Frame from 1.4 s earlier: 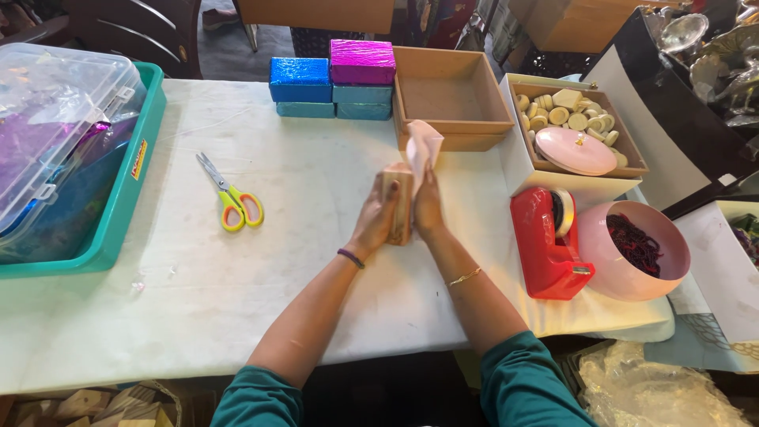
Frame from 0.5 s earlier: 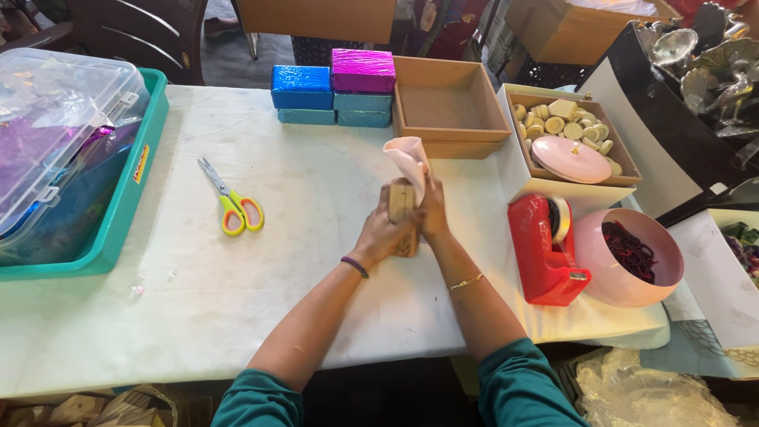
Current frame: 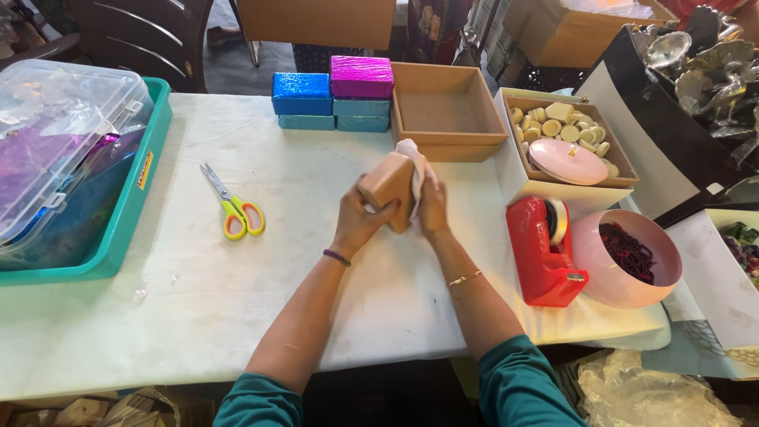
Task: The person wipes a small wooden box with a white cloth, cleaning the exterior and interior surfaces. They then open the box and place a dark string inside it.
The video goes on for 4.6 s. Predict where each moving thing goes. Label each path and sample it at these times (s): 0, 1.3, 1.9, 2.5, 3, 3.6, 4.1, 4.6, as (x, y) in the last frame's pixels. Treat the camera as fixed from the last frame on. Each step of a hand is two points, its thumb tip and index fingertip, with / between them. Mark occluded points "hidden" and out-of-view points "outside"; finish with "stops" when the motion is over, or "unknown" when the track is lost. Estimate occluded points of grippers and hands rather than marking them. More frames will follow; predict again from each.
small hinged wooden box: (388, 186) (380, 203) (391, 205) (378, 213) (378, 217) (408, 207) (352, 179) (382, 203)
pinkish-white cloth: (414, 168) (387, 181) (409, 176) (411, 173) (406, 181) (420, 169) (401, 182) (406, 162)
left hand: (400, 205)/(384, 174) (396, 215)/(382, 201) (402, 219)/(387, 190) (397, 214)/(386, 202) (399, 215)/(385, 205) (419, 235)/(401, 179) (329, 167)/(351, 159) (372, 184)/(392, 180)
right hand: (430, 172)/(412, 163) (387, 185)/(388, 171) (408, 174)/(406, 159) (385, 198)/(381, 180) (386, 197)/(375, 183) (425, 166)/(417, 159) (405, 200)/(397, 185) (397, 179)/(397, 154)

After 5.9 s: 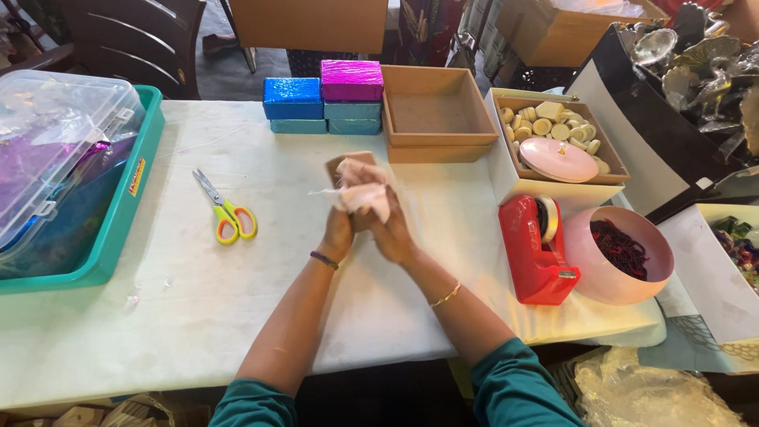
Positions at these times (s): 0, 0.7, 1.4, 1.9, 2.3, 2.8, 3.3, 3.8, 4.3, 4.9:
small hinged wooden box: (352, 184) (330, 179) (349, 193) (322, 179) (358, 197) (368, 208) (369, 208) (358, 187) (365, 197) (371, 200)
pinkish-white cloth: (362, 190) (372, 191) (381, 184) (369, 191) (388, 181) (393, 175) (393, 178) (403, 184) (390, 185) (401, 177)
left hand: (341, 187)/(360, 174) (303, 178)/(326, 162) (333, 177)/(339, 173) (304, 171)/(298, 153) (339, 182)/(332, 166) (348, 185)/(346, 170) (350, 188)/(347, 172) (350, 190)/(325, 180) (386, 218)/(359, 171) (383, 228)/(362, 176)
right hand: (361, 207)/(358, 176) (370, 191)/(363, 180) (379, 183)/(373, 169) (369, 195)/(362, 189) (393, 178)/(380, 172) (396, 174)/(380, 172) (392, 175)/(380, 170) (387, 179)/(391, 171) (381, 188)/(380, 178) (388, 181)/(383, 165)

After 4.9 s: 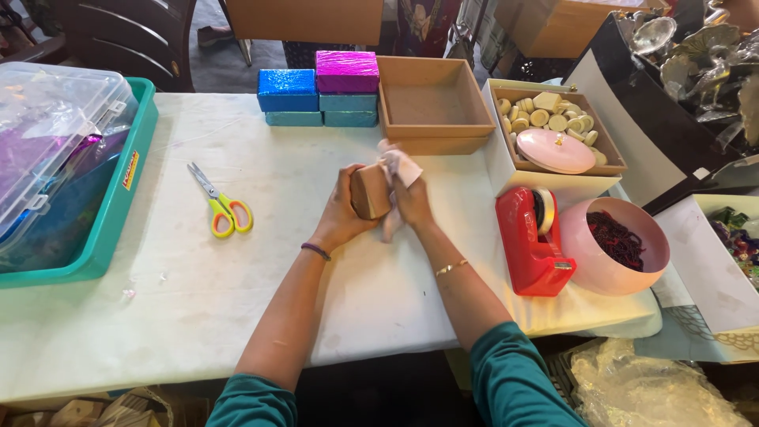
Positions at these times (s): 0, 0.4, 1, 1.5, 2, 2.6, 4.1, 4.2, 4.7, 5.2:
pinkish-white cloth: (400, 168) (400, 169) (407, 180) (394, 160) (389, 173) (369, 188) (359, 191) (357, 194) (366, 181) (351, 188)
left hand: (382, 220)/(360, 168) (384, 218)/(362, 165) (366, 198)/(364, 172) (351, 173)/(363, 176) (365, 179)/(359, 174) (351, 173)/(360, 173) (341, 169)/(351, 179) (338, 167)/(346, 180) (334, 166)/(337, 184) (338, 167)/(341, 185)
right hand: (387, 173)/(382, 157) (389, 164)/(380, 153) (420, 152)/(402, 159) (384, 170)/(402, 150) (379, 181)/(387, 171) (363, 202)/(363, 186) (361, 203)/(349, 183) (366, 194)/(357, 176) (377, 187)/(370, 166) (370, 196)/(358, 177)

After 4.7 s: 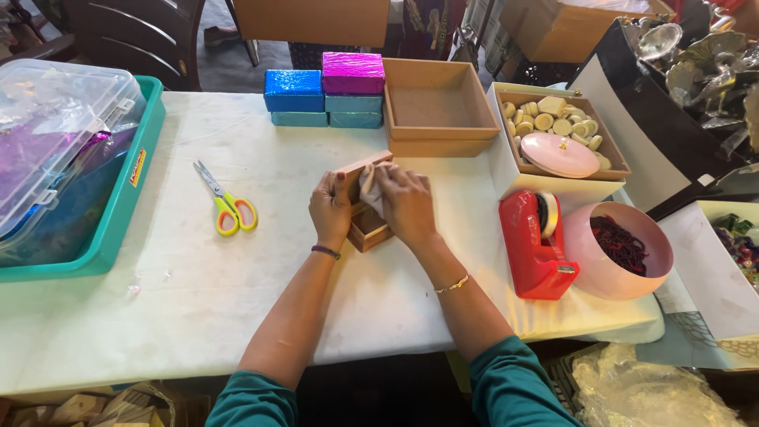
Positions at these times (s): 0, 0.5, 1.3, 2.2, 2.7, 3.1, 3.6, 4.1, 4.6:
small hinged wooden box: (366, 204) (368, 206) (377, 210) (370, 203) (373, 205) (370, 204) (350, 178) (355, 181) (376, 192)
pinkish-white cloth: (372, 185) (357, 192) (388, 211) (381, 190) (373, 206) (380, 201) (358, 181) (364, 182) hidden
left hand: (341, 170)/(343, 187) (344, 171)/(347, 189) (378, 185)/(363, 189) (358, 177)/(356, 184) (366, 179)/(362, 184) (361, 179)/(353, 178) (328, 169)/(333, 169) (335, 171)/(339, 175) (363, 181)/(346, 177)
right hand: (383, 191)/(376, 171) (375, 200)/(364, 181) (381, 201)/(385, 198) (385, 200)/(382, 192) (386, 205)/(373, 195) (378, 209)/(373, 196) (351, 213)/(347, 209) (343, 223)/(345, 207) (362, 213)/(366, 198)

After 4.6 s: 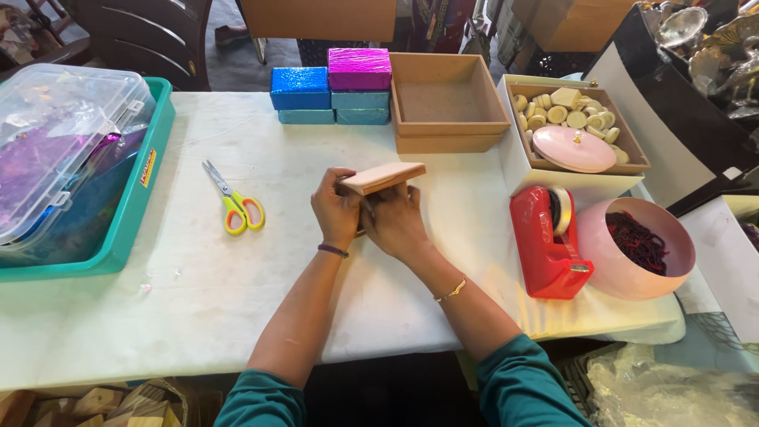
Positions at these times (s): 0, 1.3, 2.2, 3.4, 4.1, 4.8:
small hinged wooden box: (379, 190) (366, 186) (356, 189) stops
left hand: (367, 179)/(350, 175) (351, 176)/(341, 170) (433, 196)/(417, 183) unknown
right hand: (366, 210)/(370, 195) (369, 201)/(370, 190) (350, 202)/(349, 195) (356, 206)/(355, 198) stops

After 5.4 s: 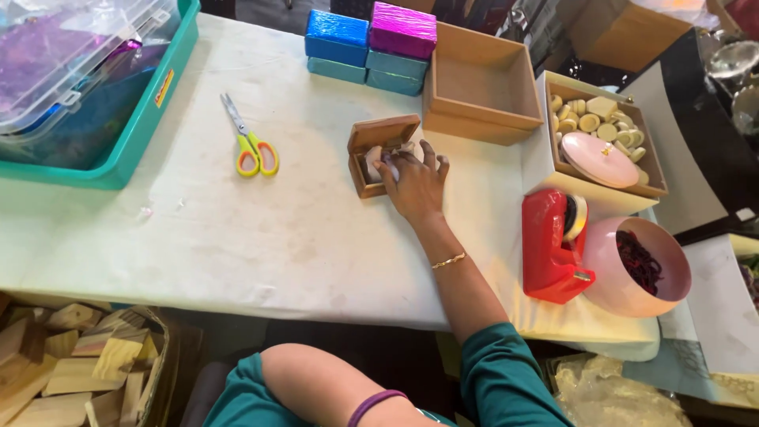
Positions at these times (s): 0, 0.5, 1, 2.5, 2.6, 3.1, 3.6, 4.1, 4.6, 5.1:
small hinged wooden box: (379, 154) (409, 147) (410, 142) (418, 161) (410, 170) (410, 159) (396, 137) (393, 141) stops
pinkish-white cloth: (382, 161) (392, 161) hidden hidden hidden hidden (415, 155) (415, 158) (420, 151) (434, 153)
right hand: (380, 165)/(389, 160) (379, 178)/(387, 175) (381, 182)/(382, 169) (403, 176)/(400, 168) (415, 171)/(411, 171) (450, 143)/(438, 152) (404, 166)/(402, 157) (407, 163)/(412, 154) (414, 157)/(414, 149) (433, 154)/(433, 146)

